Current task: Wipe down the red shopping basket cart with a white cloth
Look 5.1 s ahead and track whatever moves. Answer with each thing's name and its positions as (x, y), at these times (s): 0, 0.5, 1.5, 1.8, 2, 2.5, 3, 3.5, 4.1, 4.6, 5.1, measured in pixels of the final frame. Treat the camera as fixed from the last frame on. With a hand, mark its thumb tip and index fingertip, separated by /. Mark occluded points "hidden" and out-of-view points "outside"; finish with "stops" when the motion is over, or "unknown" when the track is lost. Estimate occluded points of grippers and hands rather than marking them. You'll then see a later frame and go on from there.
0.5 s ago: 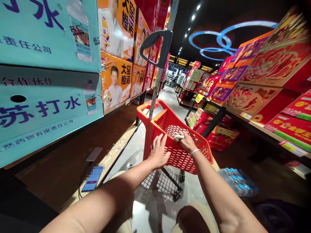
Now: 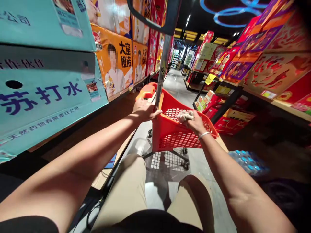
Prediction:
red shopping basket cart: (176, 126) (182, 125) (184, 129) (182, 129) (186, 127) (182, 126) (185, 126) (181, 126) (181, 127) (179, 126) (178, 126)
white cloth: (177, 119) (166, 116) (188, 128) (184, 121) (165, 112) (204, 130) (167, 113) (189, 127) (180, 120) (179, 122) (160, 134)
left hand: (162, 112)/(153, 109) (162, 112)/(153, 109) (162, 114)/(157, 111) (162, 113)/(154, 112) (159, 112)/(153, 111) (160, 116)/(154, 112) (160, 115)/(155, 111) (160, 114)/(152, 111) (160, 115)/(154, 108) (157, 118)/(155, 107) (155, 117)/(155, 104)

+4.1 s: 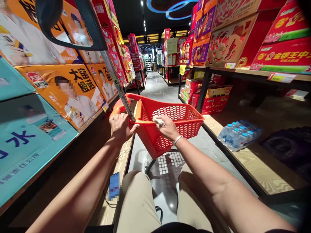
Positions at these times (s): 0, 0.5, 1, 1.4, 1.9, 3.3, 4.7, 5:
red shopping basket cart: (163, 126) (161, 127) (160, 127) (158, 126) stops
white cloth: (159, 121) (160, 122) (149, 141) (158, 123) (162, 132) (166, 123) (186, 142) (196, 122)
left hand: (137, 124)/(129, 120) (135, 128)/(130, 119) (134, 128)/(128, 116) (146, 128)/(143, 113) (154, 127)/(152, 121) (149, 127)/(149, 121) (148, 126)/(145, 121) (147, 127)/(145, 122)
right hand: (158, 123)/(155, 119) (160, 127)/(155, 120) (148, 146)/(146, 146) (156, 131)/(152, 129) (165, 134)/(160, 132) (171, 129)/(165, 123) (190, 142)/(185, 141) (196, 126)/(192, 119)

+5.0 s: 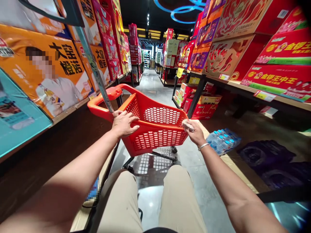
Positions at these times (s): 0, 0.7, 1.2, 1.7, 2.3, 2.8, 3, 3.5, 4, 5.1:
red shopping basket cart: (148, 124) (147, 121) (145, 117) (143, 118) (140, 117) (138, 116) (138, 119) (139, 119) (144, 118) (144, 114)
white cloth: (189, 126) (189, 126) (176, 133) (175, 134) (163, 145) (165, 148) (167, 144) (178, 130) (176, 138) (179, 125)
left hand: (138, 125)/(137, 120) (149, 128)/(148, 122) (153, 133)/(151, 119) (155, 131)/(154, 127) (154, 129)/(150, 128) (154, 129)/(149, 130) (152, 131)/(149, 132) (154, 135)/(156, 134) (154, 137)/(157, 135) (162, 127)/(162, 127)
right hand: (187, 130)/(185, 122) (186, 129)/(185, 127) (178, 138)/(173, 132) (173, 138)/(170, 133) (162, 149)/(159, 147) (167, 153)/(162, 149) (168, 146)/(162, 142) (180, 132)/(175, 129) (173, 142)/(172, 138) (177, 131)/(179, 126)

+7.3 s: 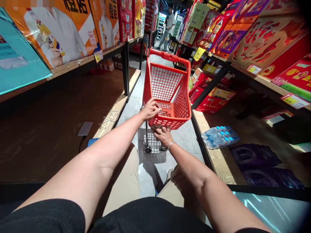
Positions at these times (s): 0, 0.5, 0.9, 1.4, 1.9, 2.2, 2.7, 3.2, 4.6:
red shopping basket cart: (167, 94) (163, 92) (162, 91) (158, 90) (157, 88) (154, 89) (151, 89) (153, 89) (153, 92)
white cloth: (156, 129) (165, 136) (174, 117) (167, 132) (160, 114) (167, 116) (166, 124) (168, 108) (155, 135)
left hand: (160, 109)/(157, 115) (154, 110)/(151, 115) (158, 119)/(158, 116) (147, 118)/(147, 116) (152, 121)/(155, 114) (147, 118)/(150, 114) (152, 115)/(149, 115) (150, 115)/(147, 117) (152, 115)/(152, 119)
right hand: (156, 134)/(154, 134) (164, 136)/(161, 136) (176, 119)/(172, 111) (167, 134)/(164, 134) (163, 120)/(159, 112) (168, 121)/(164, 116) (164, 126)/(161, 121) (166, 109)/(168, 108) (155, 135)/(152, 131)

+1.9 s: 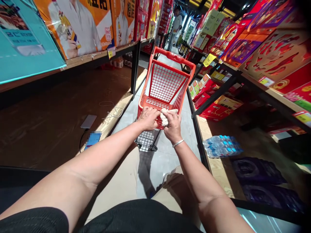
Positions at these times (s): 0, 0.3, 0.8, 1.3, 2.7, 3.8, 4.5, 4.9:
red shopping basket cart: (165, 89) (162, 91) (160, 90) (161, 91) (162, 93) (165, 96) (167, 98) (168, 97)
white cloth: (166, 116) (172, 119) (170, 127) (174, 111) (158, 136) (164, 114) (154, 138) (171, 111)
left hand: (156, 122)/(160, 116) (152, 119)/(155, 115) (158, 116)/(154, 116) (156, 116)/(152, 118) (157, 116)/(156, 120) (152, 115)/(145, 120) (154, 115)/(149, 121) (157, 120)/(152, 122)
right hand: (168, 122)/(164, 114) (173, 124)/(169, 119) (168, 129)/(166, 124) (172, 111)/(174, 111) (157, 136)/(155, 132) (164, 114)/(165, 110) (155, 130)/(158, 129) (171, 108)/(179, 103)

